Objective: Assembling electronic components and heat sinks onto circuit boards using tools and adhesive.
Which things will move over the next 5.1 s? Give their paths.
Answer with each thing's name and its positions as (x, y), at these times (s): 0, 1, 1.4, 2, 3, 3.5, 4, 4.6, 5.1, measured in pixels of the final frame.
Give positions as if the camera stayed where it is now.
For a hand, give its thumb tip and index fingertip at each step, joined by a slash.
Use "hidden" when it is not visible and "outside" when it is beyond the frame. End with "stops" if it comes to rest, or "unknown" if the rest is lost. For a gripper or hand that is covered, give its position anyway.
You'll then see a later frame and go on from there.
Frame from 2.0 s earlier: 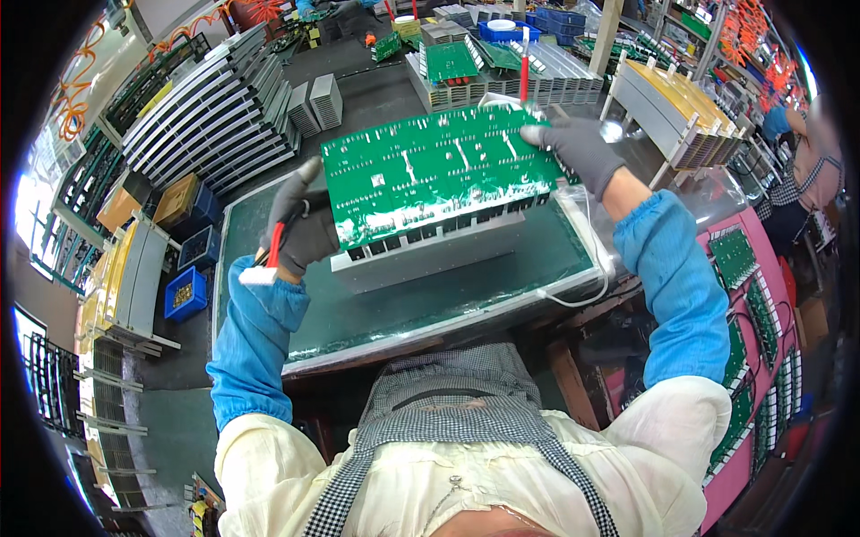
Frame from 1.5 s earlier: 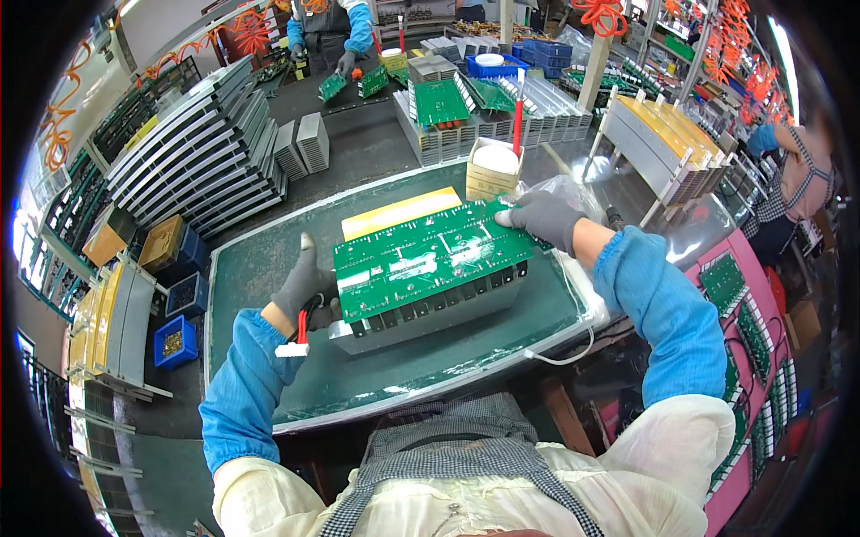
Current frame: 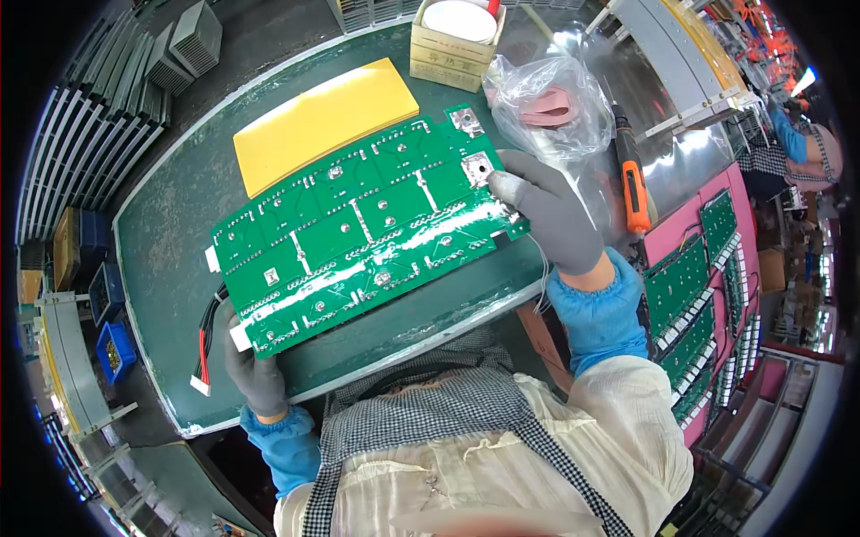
orange and black electric screwdriver: (632, 181) (632, 181) (632, 181) (632, 181) (594, 215) (595, 193) (628, 223) (745, 256) (726, 236)
bright blue bin of brass screws: (116, 352) (116, 352) (116, 352) (116, 352) (116, 352) (118, 346) (109, 333) (118, 301) (132, 301)
grey-blue bin of black screws: (105, 291) (105, 291) (105, 291) (105, 291) (105, 291) (105, 291) (106, 274) (120, 244) (135, 230)
left hand: (268, 347)/(244, 306) (273, 343)/(255, 314) (270, 342)/(255, 314) (268, 344)/(243, 306) (202, 368)/(188, 349) (112, 344)/(105, 342) (118, 287)/(107, 276) (138, 242)/(137, 244) (162, 236)/(144, 235)
right hand: (497, 184)/(478, 164) (504, 188)/(484, 178) (508, 182)/(486, 177) (511, 181)/(491, 173) (590, 207)/(603, 177) (612, 180)/(598, 156) (643, 206)/(648, 182) (744, 276)/(725, 207) (777, 316)/(755, 176)

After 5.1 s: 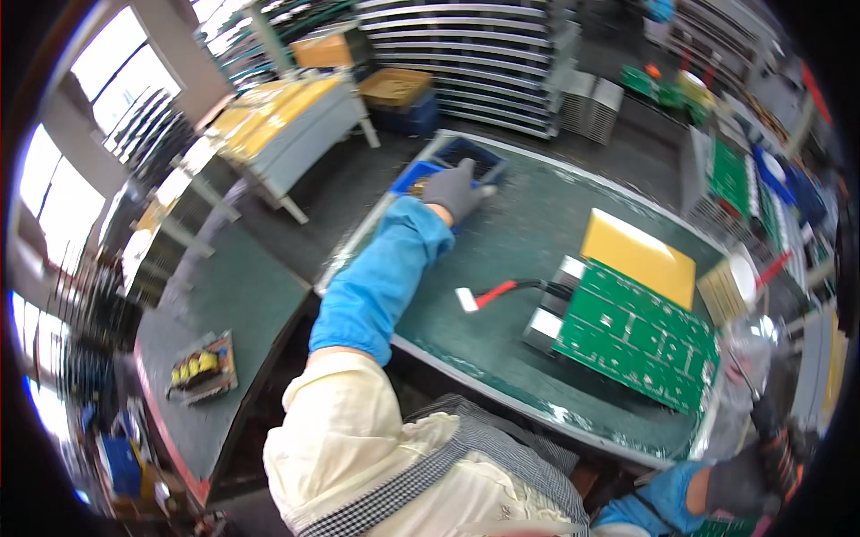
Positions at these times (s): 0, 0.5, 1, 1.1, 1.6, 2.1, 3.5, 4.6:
orange and black electric screwdriver: (779, 450) (765, 452) (764, 460) (762, 456) (706, 446) (687, 489) (791, 432) (774, 446)
left hand: (487, 189)/(469, 170) (439, 206)/(429, 185) (430, 171)/(435, 168) (412, 156)/(419, 152) (513, 371)/(529, 374) (563, 385)/(575, 391) (591, 406)/(596, 421) (611, 430)/(618, 422)

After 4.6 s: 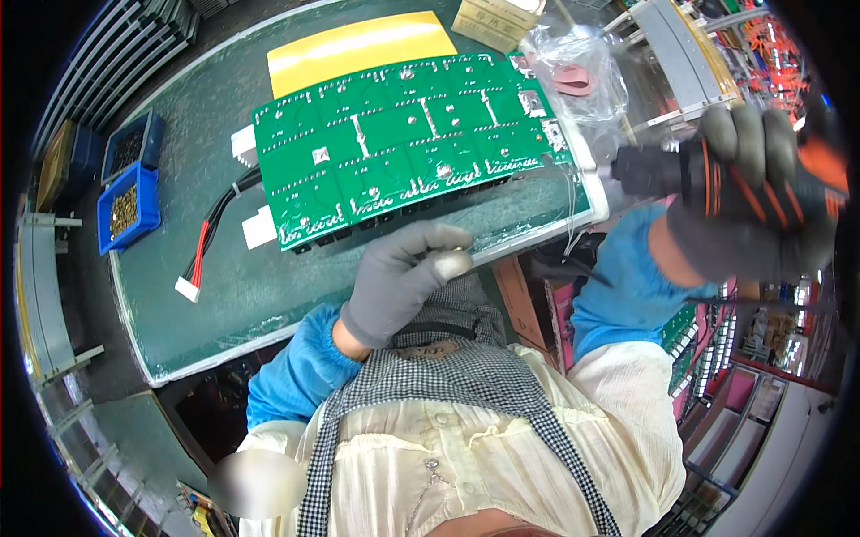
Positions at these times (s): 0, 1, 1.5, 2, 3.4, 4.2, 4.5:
orange and black electric screwdriver: (739, 181) (718, 196) (708, 157) (681, 95) (648, 325) (641, 186) (542, 91)
left hand: (462, 263)/(465, 242) (430, 275)/(432, 244) (409, 266)/(431, 259) (405, 262)/(434, 249) (421, 295)/(420, 277) (381, 292)/(383, 258) (369, 280)/(380, 258)
right hand: (821, 242)/(787, 133) (799, 250)/(768, 102) (785, 205)/outside unknown

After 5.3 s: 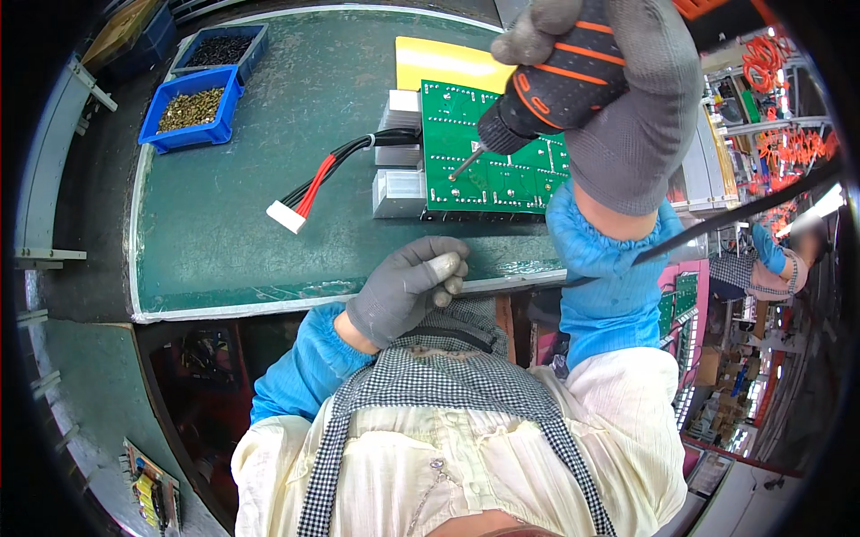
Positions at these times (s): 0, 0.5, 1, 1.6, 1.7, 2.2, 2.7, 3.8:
orange and black electric screwdriver: (598, 60) (726, 288) (706, 354) (715, 322) (715, 293) (640, 210) (636, 198) (642, 202)
left hand: (449, 254)/(463, 251) (499, 255)/(512, 259) (530, 277)/(546, 284) (543, 238)/(553, 236) (548, 220)/(560, 219) (398, 140)/(395, 43) (374, 166)/(403, 86) (379, 161)/(419, 76)
right hand: outside (773, 320)/(769, 237) (739, 385)/(751, 304) (721, 376)/(755, 292) (741, 341)/(756, 252) (677, 223)/(651, 189) (673, 203)/(641, 169) (677, 207)/(650, 174)

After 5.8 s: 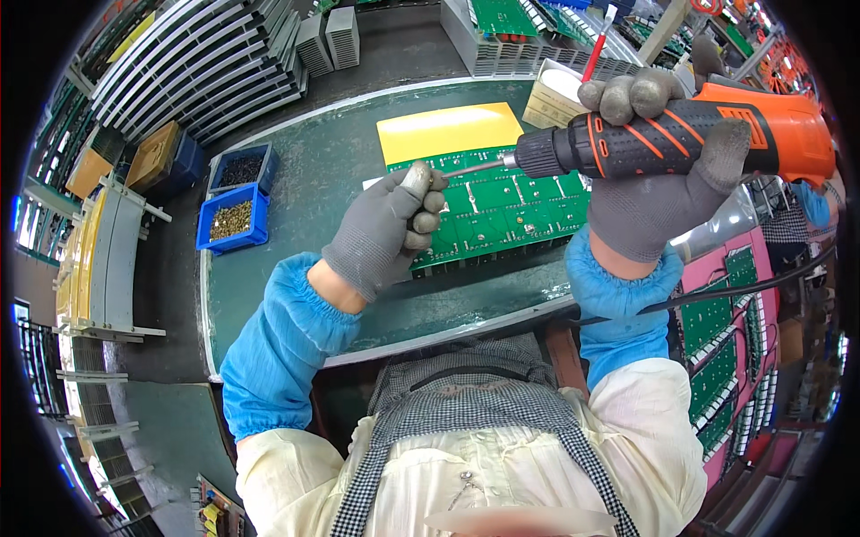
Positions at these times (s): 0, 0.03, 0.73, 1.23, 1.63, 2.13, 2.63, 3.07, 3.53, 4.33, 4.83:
green circuit board with aluminium heat sinks: (494, 204) (494, 204) (494, 204) (494, 204) (494, 204) (494, 204) (494, 204) (494, 204) (495, 208) (466, 240) (457, 228)
orange and black electric screwdriver: (679, 138) (674, 138) (604, 89) (469, 57) (371, 79) (317, 44) (702, 244) (665, 241) (663, 205) stops
left hand: (422, 161)/(439, 181) (422, 163)/(440, 182) (400, 183)/(392, 162) (408, 287)/(366, 176) (413, 281)/(370, 178) (386, 247)/(346, 175) (212, 199)/(195, 192) (375, 294)/(344, 186) (381, 303)/(365, 190) (298, 229)/(378, 271) (289, 241)/(337, 276)
right hand: (756, 149)/(646, 95) (755, 148)/(645, 96) (645, 65)/(607, 23) (518, 54)/(491, 22) (384, 27)/(382, 43) (415, 17)/(400, 35) (684, 223)/(685, 191) (665, 236)/(653, 216) (589, 186)/(587, 163) (565, 204)/(558, 201) (591, 170)/(594, 174)

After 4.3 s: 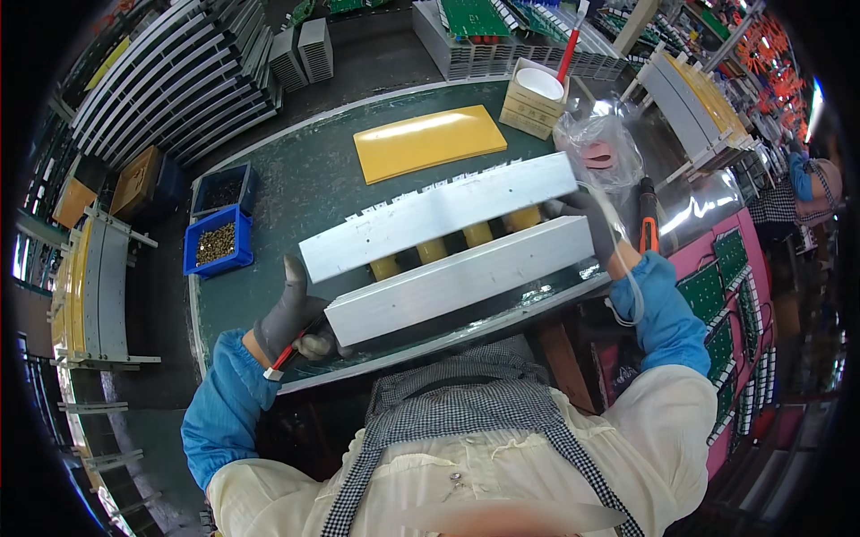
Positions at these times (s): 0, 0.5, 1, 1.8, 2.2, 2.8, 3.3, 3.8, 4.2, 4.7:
green circuit board with aluminium heat sinks: (450, 248) (441, 235) (439, 229) (437, 225) (415, 187) (415, 192) (417, 191) (425, 176) (424, 166) (431, 159)
red-handled glue brush: (568, 54) (568, 54) (568, 54) (604, 45) (655, 68) (563, 51) (580, 91) (576, 120) (478, 53) (353, 55)
left hand: (280, 250)/(364, 285) (272, 262)/(324, 292) (376, 335)/(327, 243) (373, 323)/(361, 256) (314, 247)/(328, 238) (293, 248)/(313, 244) (298, 242)/(315, 242) (318, 220)/(339, 230) (322, 213)/(342, 228) (330, 213)/(345, 224)
right hand: (548, 203)/(541, 201) (573, 166)/(576, 170) (579, 120)/(581, 103) (602, 58)/(598, 31) (620, 54)/(611, 47) (551, 74)/(547, 71) (559, 94)/(554, 82) (571, 113)/(563, 96) (466, 63)/(466, 37) (321, 127)/(331, 96)

